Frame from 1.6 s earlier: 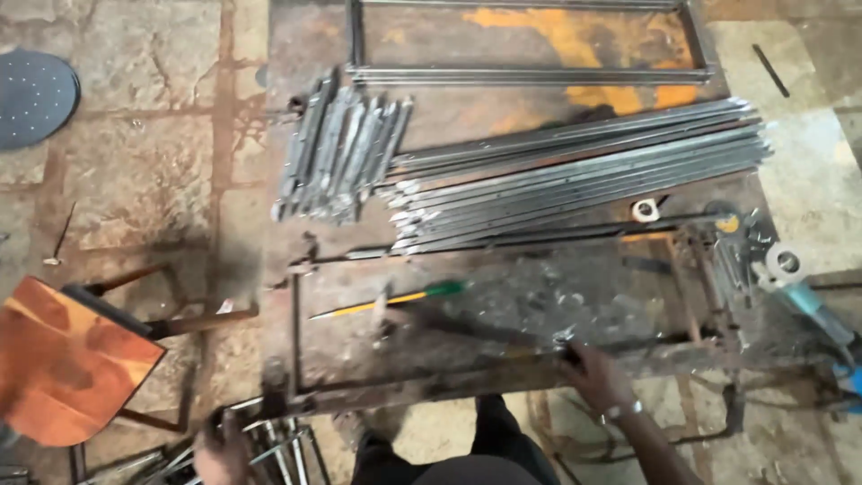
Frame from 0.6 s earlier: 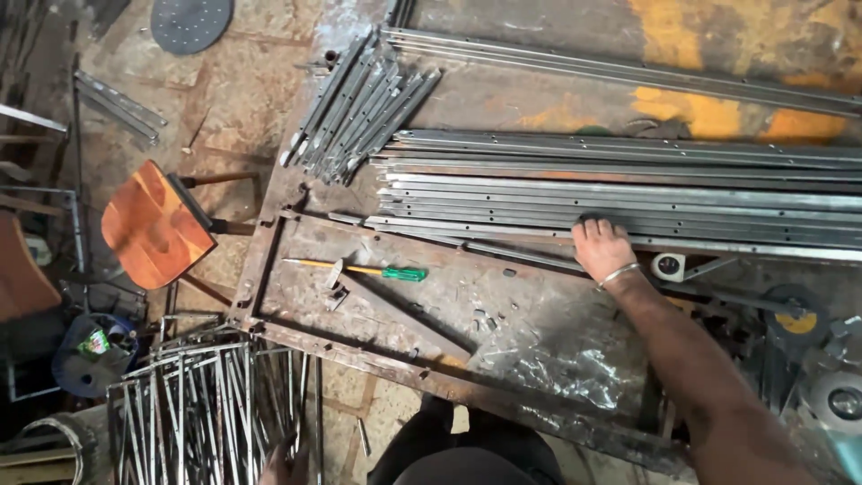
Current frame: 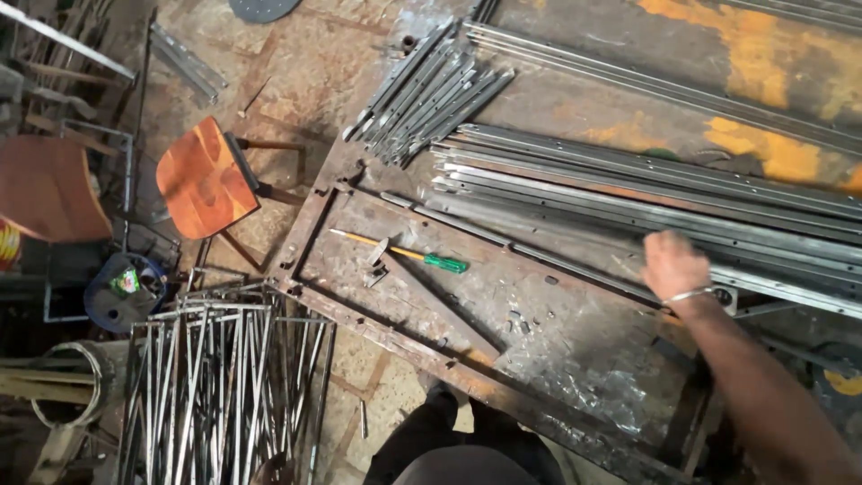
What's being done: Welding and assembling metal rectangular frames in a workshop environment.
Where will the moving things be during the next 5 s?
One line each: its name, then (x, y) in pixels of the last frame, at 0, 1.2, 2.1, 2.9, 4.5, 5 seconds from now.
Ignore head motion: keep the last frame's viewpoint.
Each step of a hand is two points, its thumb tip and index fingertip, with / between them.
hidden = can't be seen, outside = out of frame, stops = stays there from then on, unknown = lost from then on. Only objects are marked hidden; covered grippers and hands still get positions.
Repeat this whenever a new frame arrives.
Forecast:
long drilled metal tube: (646, 267) (586, 370) (591, 390) hidden (578, 445) (456, 374)
long drilled metal tube: (646, 253) (553, 357) (561, 361) (480, 362) (564, 433) (564, 433)
left hand: (295, 449)/(282, 437) (389, 295)/(391, 295) (358, 329)/(358, 324) (359, 315)/(374, 315) (367, 285)/(363, 283) unknown
right hand: (648, 261)/(656, 247) (515, 361)/(522, 343) (561, 363)/(579, 361) (621, 414)/(640, 410) outside (564, 453)/(571, 445)

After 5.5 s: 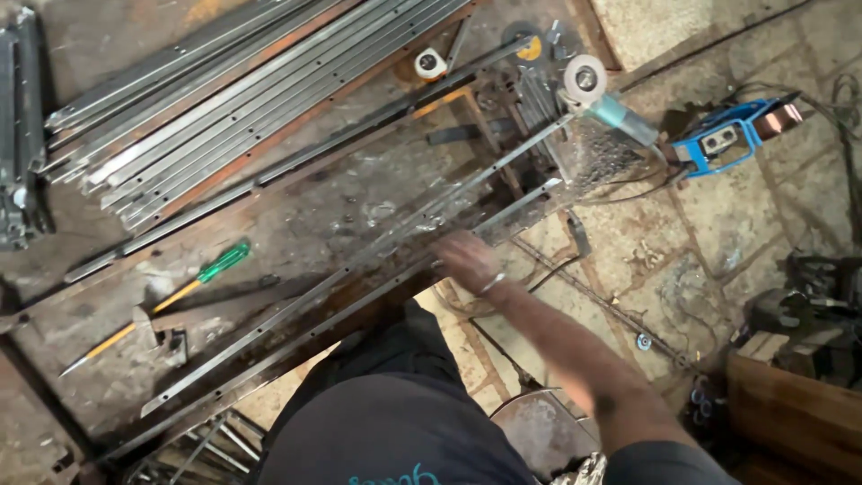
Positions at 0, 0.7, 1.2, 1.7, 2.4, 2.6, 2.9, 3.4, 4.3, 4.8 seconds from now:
long drilled metal tube: (337, 317) (334, 318) (337, 313) (348, 310) (323, 325) (315, 329) (349, 315) (360, 284) (313, 332) (313, 332)
long drilled metal tube: (364, 259) (364, 259) (364, 259) (364, 259) (360, 228) (351, 220) (354, 239) (312, 277) outside (128, 229)
left hand: (65, 461)/(70, 458) (93, 454)/(93, 457) (90, 467)/(91, 465) (87, 461)/(93, 467) unknown
right hand: (440, 264)/(432, 246) (462, 240)/(461, 232) (502, 220)/(503, 199) (514, 212)/(514, 210) (464, 178)/(471, 170) (458, 170)/(462, 170) (462, 176)/(470, 177) (391, 233)/(391, 217) unknown

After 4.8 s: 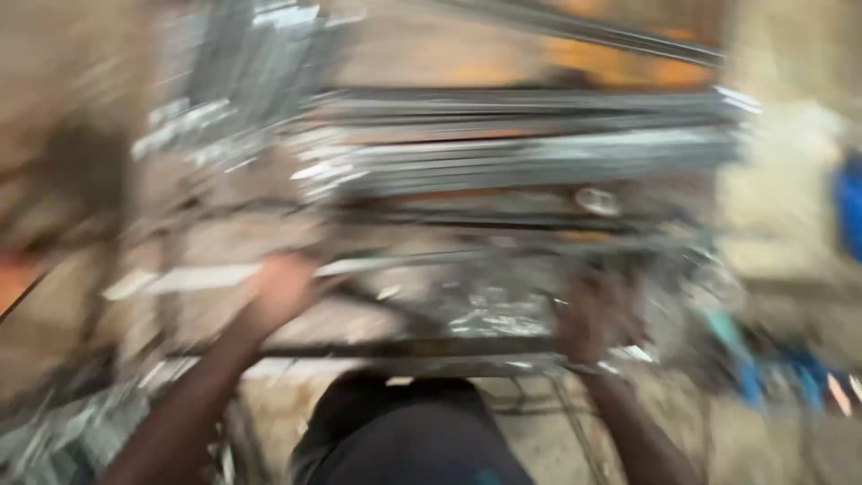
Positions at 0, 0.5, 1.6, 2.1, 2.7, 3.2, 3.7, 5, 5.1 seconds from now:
long drilled metal tube: (404, 261) (389, 230) (434, 231) (433, 222) (435, 229) (451, 204) stops
short mitred metal tube: hidden hidden hidden hidden hidden (190, 44) (192, 199) (196, 277) (196, 272)
left hand: (346, 280)/(321, 274) (337, 241)/(324, 224) (227, 228)/(210, 224) (174, 226)/(159, 220) (169, 227)/(139, 221) (174, 112)/(173, 110) (158, 277)/(155, 274) (28, 399)/(10, 384) (23, 403)/(6, 389)
right hand: (551, 290)/(574, 265) (506, 240)/(509, 227) (493, 238)/(495, 227) (492, 234)/(496, 227) (487, 244)/(490, 224) (504, 332)/(512, 305) (453, 316)/(463, 289) (191, 286)/(202, 277) (193, 281)/(203, 271)

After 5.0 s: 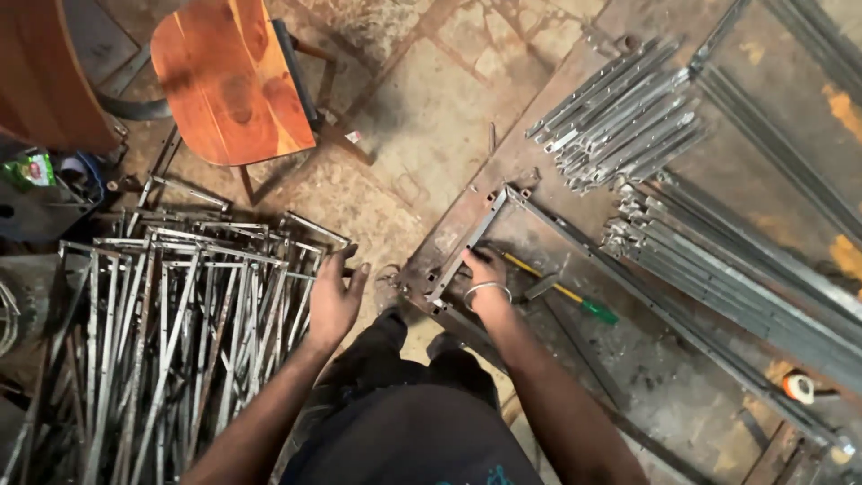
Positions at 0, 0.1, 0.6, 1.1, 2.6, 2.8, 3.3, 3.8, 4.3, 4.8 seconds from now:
long drilled metal tube: (606, 415) (606, 415) (606, 415) (606, 415) (630, 401) (630, 402) (633, 397) (649, 393) (411, 298) (411, 298)
short mitred metal tube: (469, 245) (467, 240) (465, 241) (472, 241) (483, 228) (483, 226) (485, 224) (484, 225) (493, 209) (499, 200)
hammer with metal handle: (576, 344) (576, 344) (576, 344) (576, 344) (576, 344) (576, 344) (576, 344) (576, 344) (584, 379) (532, 324)
left hand: (368, 269)/(356, 247) (362, 269)/(349, 248) (388, 265)/(376, 243) (474, 238)/(459, 225) (490, 227)/(480, 223) (484, 224)/(478, 224) (486, 226)/(478, 228) (485, 224)/(478, 227) (486, 214)/(483, 210) (484, 218)/(485, 212)
right hand: (464, 250)/(469, 247) (463, 246)/(470, 243) (463, 245)/(469, 242) (501, 284)/(516, 273) (474, 333)/(477, 327) (475, 335)/(478, 327) (476, 331)/(479, 328) (493, 335)/(504, 324) (567, 376)/(579, 358) (452, 310)/(429, 283)

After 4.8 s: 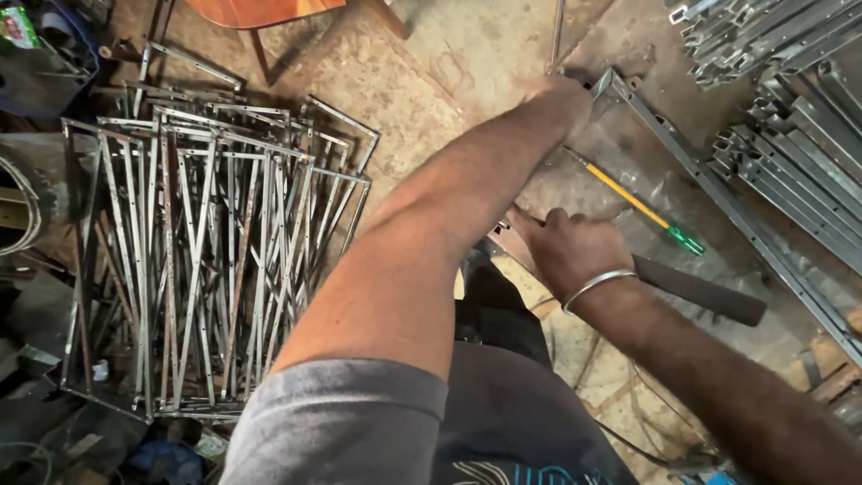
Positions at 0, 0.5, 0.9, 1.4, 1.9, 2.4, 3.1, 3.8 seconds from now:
long drilled metal tube: (519, 242) (519, 242) (519, 242) (519, 242) (519, 242) (519, 242) (729, 379) (674, 359)
long drilled metal tube: (748, 232) (748, 232) (748, 232) (748, 232) (794, 230) (781, 231) (759, 228) (787, 260)
short mitred metal tube: (593, 97) (592, 89) (589, 95) (562, 129) (560, 119) (553, 122) (550, 138) (551, 149)
hammer with metal handle: (646, 269) (633, 257) (652, 305) (662, 283) stops
left hand: (569, 121)/(569, 112) (563, 121)/(566, 111) (564, 127)/(561, 118) (562, 136)/(554, 138) (559, 135)/(550, 137) (559, 131)/(544, 132) (547, 155)/(532, 155) (564, 166)/(536, 158)
right hand: (541, 243)/(513, 207) (531, 235)/(509, 214) (569, 273)/(557, 243) (679, 230)/(710, 215) (676, 156)/(697, 149) (668, 158)/(687, 150) (565, 283)/(569, 279) (706, 209)/(722, 203)

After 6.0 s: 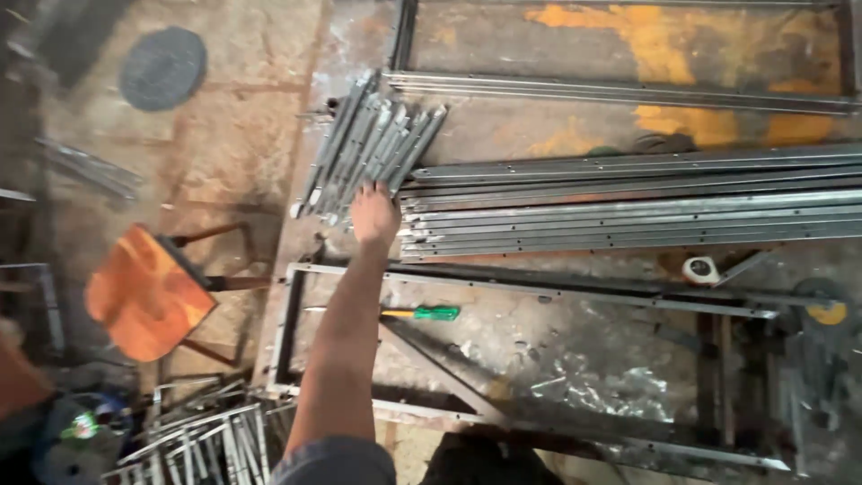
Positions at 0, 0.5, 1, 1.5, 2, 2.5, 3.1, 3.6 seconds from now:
short mitred metal tube: (415, 151) (421, 142) (506, 218) outside (833, 402) (799, 374) (830, 389) (824, 394)
left hand: (397, 195)/(383, 191) (403, 171)/(401, 176) (481, 238)/(478, 252) outside outside (737, 484)/(706, 465) (825, 393)/(794, 391) (817, 384)/(788, 384)

